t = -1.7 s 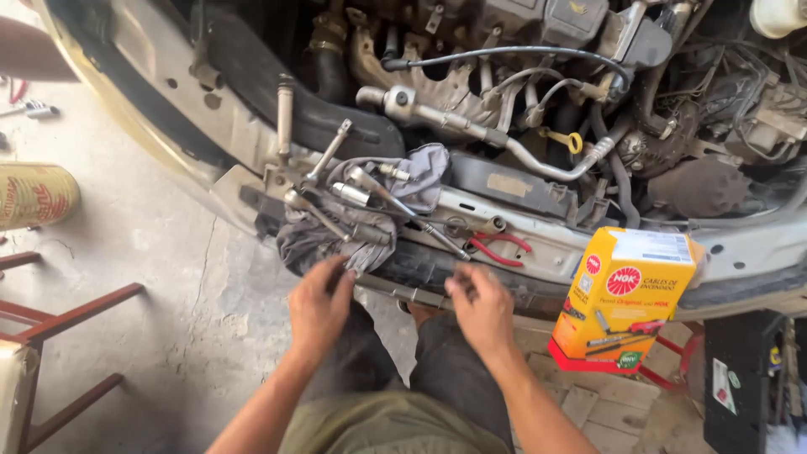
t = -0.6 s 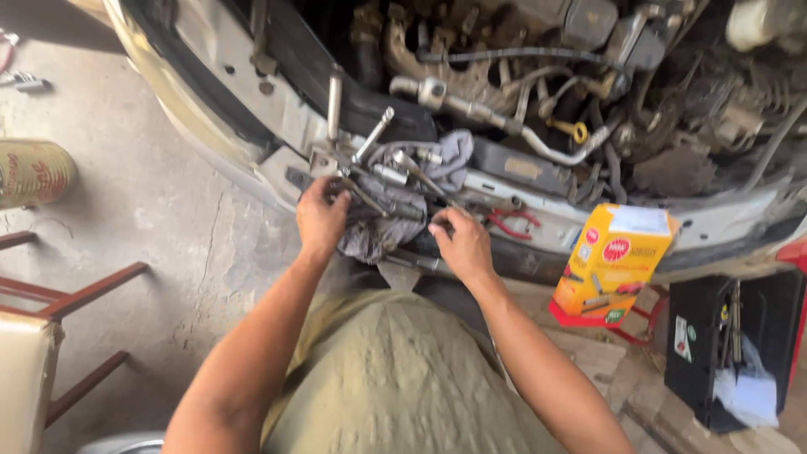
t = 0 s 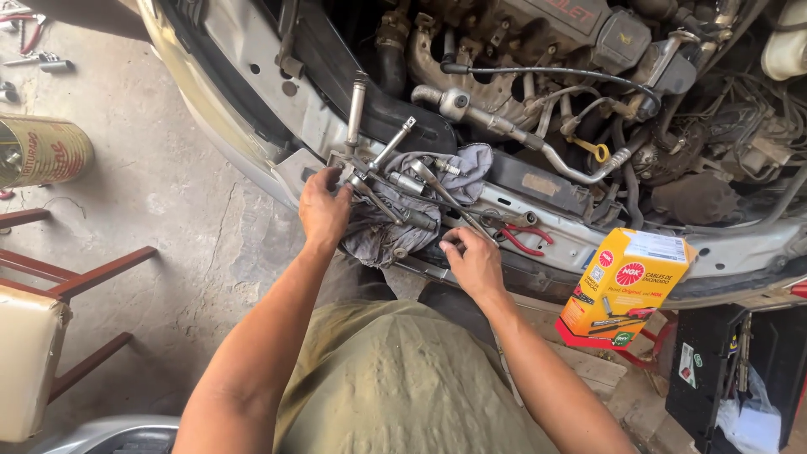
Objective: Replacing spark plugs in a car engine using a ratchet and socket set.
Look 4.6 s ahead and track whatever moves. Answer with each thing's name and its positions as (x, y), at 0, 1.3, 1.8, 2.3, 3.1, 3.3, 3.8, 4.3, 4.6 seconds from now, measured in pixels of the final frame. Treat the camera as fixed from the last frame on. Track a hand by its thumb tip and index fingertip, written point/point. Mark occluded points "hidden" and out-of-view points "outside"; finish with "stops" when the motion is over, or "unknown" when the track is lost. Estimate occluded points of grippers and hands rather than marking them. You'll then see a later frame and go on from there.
chrome socket extension bar: (392, 144) (393, 148) (388, 159) (392, 158) (387, 237) (413, 223) (469, 206) (520, 214) (506, 188)
dull grey spark plug socket: (421, 221) (421, 221) (418, 219) (425, 221) (440, 206) (462, 190) (516, 162) (560, 200) (535, 154)
small round-head ratchet: (376, 199) (385, 209) (387, 216) (390, 212) (388, 206) stops
left hand: (349, 188)/(340, 172) (378, 183)/(361, 179) (379, 195)/(368, 189) (381, 191)/(371, 187) (365, 254)/(367, 259) (393, 243)/(388, 245) (453, 228)/(435, 248) (506, 227)/(497, 245) (491, 202)/(489, 222)
right hand: (442, 245)/(446, 239) (435, 242)/(441, 225) (417, 232)/(429, 214) (423, 229)/(424, 217) (439, 210)/(439, 190) (463, 197)/(465, 173) (514, 167)/(508, 145) (579, 160)/(557, 186) (546, 166)/(535, 147)

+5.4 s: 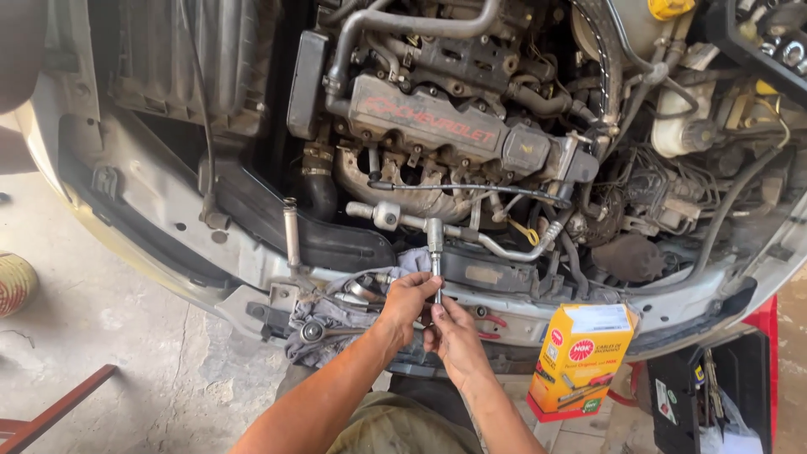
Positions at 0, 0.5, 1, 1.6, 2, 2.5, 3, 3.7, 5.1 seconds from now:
chrome socket extension bar: (436, 274) (453, 305) (489, 353) (504, 367) (494, 379) (463, 403) (470, 356) (452, 399) (448, 300)
dull grey spark plug socket: (435, 236) (455, 258) (495, 302) (507, 316) (493, 330) (457, 354) (470, 306) (435, 361) (438, 257)
left hand: (441, 278)/(437, 289) (441, 237)/(438, 214) (435, 213)/(433, 213) (428, 205)/(419, 176) (309, 310)/(303, 297) (290, 303)/(279, 293) (423, 299)/(408, 266) (321, 250)/(320, 243) (318, 314)/(320, 302)
right hand: (433, 304)/(425, 293) (451, 327)/(437, 319) (489, 381)/(472, 364) (507, 397)/(488, 379) (493, 407)/(478, 390) (462, 433)/(451, 413) (464, 387)/(458, 369) (452, 424)/(447, 405) (447, 327)/(442, 313)

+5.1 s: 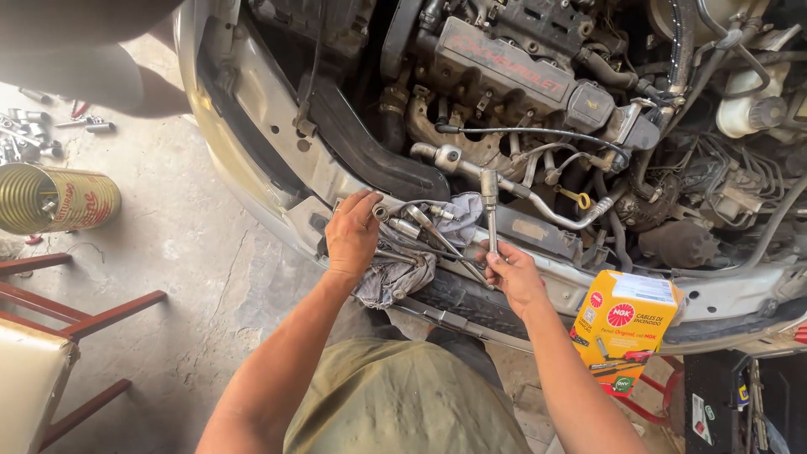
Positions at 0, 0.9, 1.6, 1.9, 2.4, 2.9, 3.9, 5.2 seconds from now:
chrome socket extension bar: (492, 231) hidden hidden (502, 264) (515, 203) (491, 152) (482, 137) (474, 134)
dull grey spark plug socket: (489, 188) hidden hidden (507, 221) (524, 170) (491, 131) (484, 109) (474, 113)
left hand: (374, 214)/(379, 200) (365, 212)/(364, 198) (396, 216)/(386, 207) (400, 225)/(386, 220) (528, 205)/(518, 209) (503, 161)/(495, 162) (481, 198)/(479, 181) (445, 225)/(447, 221)
right hand: (488, 254)/(484, 244) (467, 287)/(465, 284) (453, 299)/(452, 299) (490, 286)/(485, 277) (496, 231)/(491, 228) (489, 179)/(480, 183) (475, 150)/(486, 147) (469, 142)/(471, 143)

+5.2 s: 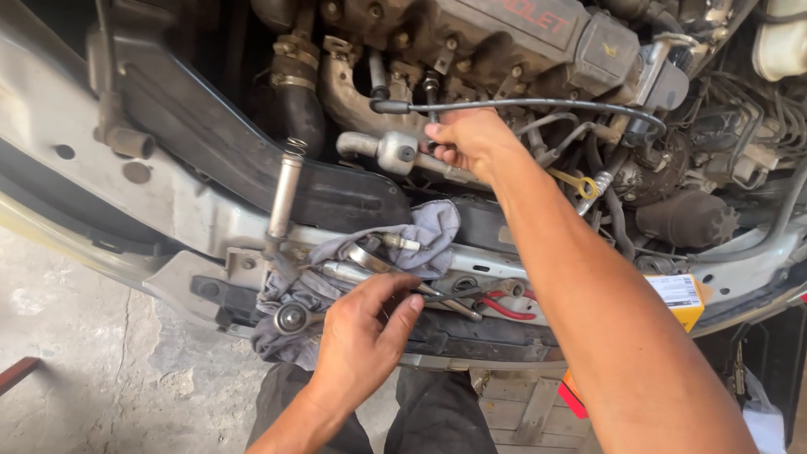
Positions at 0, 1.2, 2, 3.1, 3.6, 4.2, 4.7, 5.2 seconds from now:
large chrome ratchet: (414, 282) (414, 282) (404, 287) (403, 283) (576, 278) (459, 216) (445, 218) (432, 250)
spark plug: (401, 242) (401, 242) (401, 242) (401, 242) (406, 248) (406, 246) (348, 252) (265, 199)
left hand: (417, 300)/(418, 285) (436, 135)/(436, 147) (420, 149)/(427, 157) (336, 326)/(328, 299) (392, 257)/(399, 240) (394, 251)/(398, 240) (348, 270)/(342, 251) (294, 231)/(257, 206)
right hand: (426, 131)/(429, 132) (461, 149)/(450, 124) (457, 315)/(452, 295) (444, 305)/(446, 289) (506, 284)/(517, 283) (420, 253)/(426, 241) (384, 264)/(401, 237) (396, 291)/(411, 272)

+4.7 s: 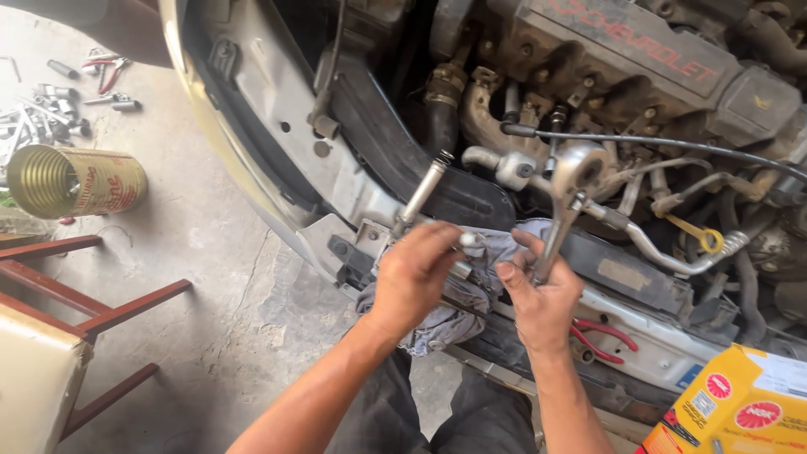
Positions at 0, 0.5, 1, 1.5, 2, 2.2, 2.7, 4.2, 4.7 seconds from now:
large chrome ratchet: (559, 230) (537, 258) (542, 302) (543, 305) (480, 277) (420, 237) (437, 239) (598, 328) (606, 299)
spark plug: (465, 240) (407, 185) (357, 195) (346, 183) (224, 95) (193, 42) outside hidden (456, 245)
metal tube tester with black hose: (425, 189) (425, 182) (379, 183) (368, 164) (266, 69) (252, 41) outside outside outside
left hand: (466, 251)/(465, 233) (425, 213)/(403, 188) (401, 201)/(366, 201) (398, 184)/(355, 188) (289, 90)/(240, 94) (254, 40)/(208, 34) (260, 2)/outside (453, 262)/(472, 246) (571, 248)/(561, 228)
right hand: (494, 256)/(513, 238) (496, 286)/(512, 274) (510, 318)/(523, 304) (527, 325)/(534, 315) (470, 285)/(477, 278) (426, 248)/(432, 237) (430, 251)/(444, 231) (584, 347)/(588, 333) (606, 324)/(619, 306)

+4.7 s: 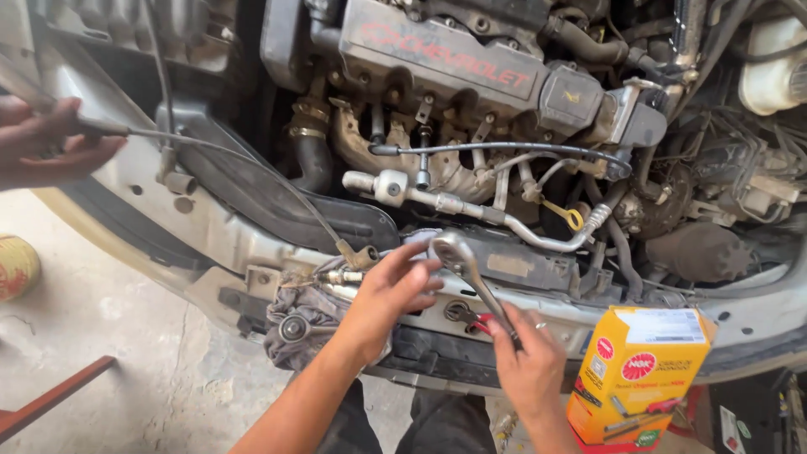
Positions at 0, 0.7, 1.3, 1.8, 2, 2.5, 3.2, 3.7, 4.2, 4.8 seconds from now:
chrome socket extension bar: (422, 170) (422, 170) (424, 160) (422, 161) (428, 163) (430, 160) (431, 158) (434, 142) (438, 122) (440, 127)
large chrome ratchet: (488, 299) (520, 229) (498, 200) (489, 209) (488, 210) (504, 199) (517, 186) (532, 150) (537, 124) (462, 107)
left hand: (421, 269)/(430, 243) (413, 212)/(429, 225) (414, 197)/(427, 210) (420, 191)/(429, 202) (435, 187)/(431, 200) (440, 189)/(431, 193) (432, 190)/(429, 191) (426, 180)/(435, 182) (425, 168)/(436, 175) (416, 173)/(443, 173)
right hand: (492, 323)/(500, 303) (526, 235)/(527, 225) (502, 208)/(511, 204) (494, 226)/(494, 210) (496, 231)/(496, 215) (514, 203)/(511, 192) (531, 187)/(528, 168) (591, 109)/(595, 114) (653, 23)/(624, 64) outside/(477, 2)

